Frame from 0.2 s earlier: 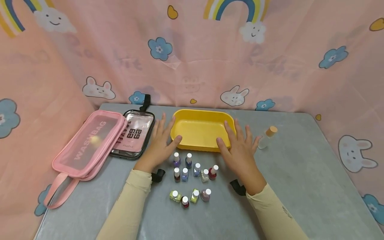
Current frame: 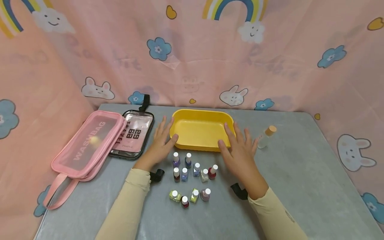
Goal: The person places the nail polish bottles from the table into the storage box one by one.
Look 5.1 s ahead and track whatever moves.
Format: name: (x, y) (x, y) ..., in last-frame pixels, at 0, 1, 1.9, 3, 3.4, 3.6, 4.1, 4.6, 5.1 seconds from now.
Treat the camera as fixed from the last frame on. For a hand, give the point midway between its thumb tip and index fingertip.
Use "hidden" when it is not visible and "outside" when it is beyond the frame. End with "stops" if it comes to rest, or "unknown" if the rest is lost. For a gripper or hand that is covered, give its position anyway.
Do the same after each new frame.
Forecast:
red nail polish bottle: (213, 172) (214, 170) (215, 165) (192, 118) stops
right hand: (227, 132) (215, 169) (217, 161) (196, 117) (195, 119) (195, 120) (195, 113) (195, 126) (192, 155)

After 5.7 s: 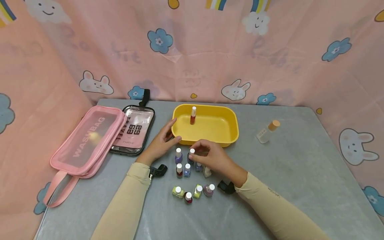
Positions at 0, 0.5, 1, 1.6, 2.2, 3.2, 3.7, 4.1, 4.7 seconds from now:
dark navy nail polish bottle: (191, 156) (197, 146) (205, 112) (201, 112) (199, 115) stops
right hand: (196, 154) (201, 142) (210, 109) (206, 108) (204, 112) (211, 130) (210, 169) stops

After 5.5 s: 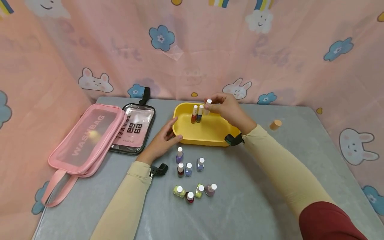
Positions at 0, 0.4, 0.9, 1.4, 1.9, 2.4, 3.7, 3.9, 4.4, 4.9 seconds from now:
pale clear nail polish bottle: (208, 107) (208, 110) (206, 117) stops
mauve pink nail polish bottle: (211, 190) (211, 190) (211, 190) (211, 190) (211, 190) (211, 190) (215, 185) (225, 156) (218, 105) (213, 112)
right hand: (211, 106) (210, 110) (210, 114) (210, 115) (212, 110) (219, 175) (216, 183) (223, 155) (219, 103) (216, 110)

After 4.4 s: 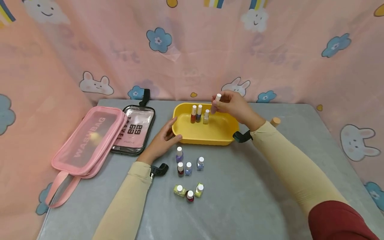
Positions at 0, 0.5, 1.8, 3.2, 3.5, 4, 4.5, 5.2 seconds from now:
mauve pink nail polish bottle: (216, 104) (211, 111) stops
grey-blue nail polish bottle: (200, 164) (200, 164) (200, 164) (201, 146) (198, 120) (193, 124) stops
right hand: (218, 103) (215, 109) (210, 123) (204, 146) (201, 120) (197, 123) (197, 124) (183, 141)

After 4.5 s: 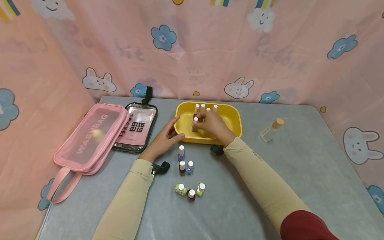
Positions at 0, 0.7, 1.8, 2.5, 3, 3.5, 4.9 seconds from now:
purple nail polish bottle: (181, 153) (181, 153) (182, 153) (206, 118) (203, 122) stops
right hand: (199, 123) (186, 140) (185, 152) (210, 117) (207, 121) (206, 120) (202, 188)

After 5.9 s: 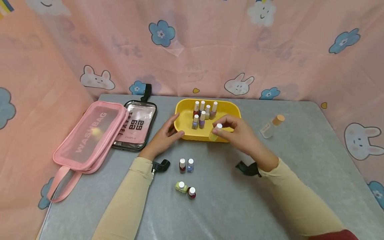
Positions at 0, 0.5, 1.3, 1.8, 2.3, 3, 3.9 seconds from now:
yellow-green nail polish bottle: (216, 132) (209, 121) stops
periwinkle blue nail polish bottle: (191, 165) (191, 165) (191, 165) (191, 165) (191, 165) (221, 116) (217, 122)
right hand: (217, 131) (212, 118) (211, 119) (195, 161) (194, 164) (227, 115) (223, 117)

